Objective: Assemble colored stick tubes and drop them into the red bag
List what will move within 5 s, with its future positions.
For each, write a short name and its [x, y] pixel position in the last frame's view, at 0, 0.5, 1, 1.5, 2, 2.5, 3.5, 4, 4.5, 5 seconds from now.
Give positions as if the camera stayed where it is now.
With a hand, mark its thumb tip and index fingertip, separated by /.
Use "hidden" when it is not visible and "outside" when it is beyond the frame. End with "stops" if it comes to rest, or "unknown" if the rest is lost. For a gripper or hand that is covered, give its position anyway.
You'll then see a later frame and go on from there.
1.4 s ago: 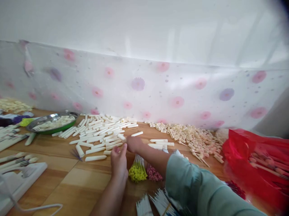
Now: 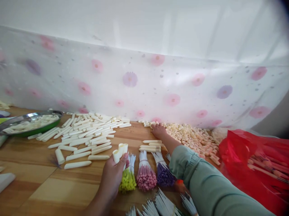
pair of cream plastic tubes: [120, 152] [121, 153] [124, 154] [142, 182] [150, 187] [168, 212] [169, 215] [171, 211] [166, 206] [157, 193]
slotted cream plastic tube: hidden hidden hidden [167, 198] [183, 215] outside outside outside outside outside
small cream plastic clips: hidden [154, 128] [153, 128] [159, 138] [172, 158] [205, 210] [195, 206] [195, 203] [194, 200] hidden
left hand: [128, 153]/[126, 155] [128, 153]/[127, 155] [132, 156]/[131, 153] [158, 197]/[156, 186] [166, 208]/[162, 199] outside outside outside outside outside/[167, 205]
right hand: [152, 131]/[153, 127] [154, 131]/[155, 128] [151, 128]/[152, 127] [173, 182]/[172, 175] [183, 200]/[179, 197] [200, 186]/[185, 185] [192, 182]/[181, 191] [196, 181]/[188, 185] [190, 176]/[182, 187] outside/[188, 197]

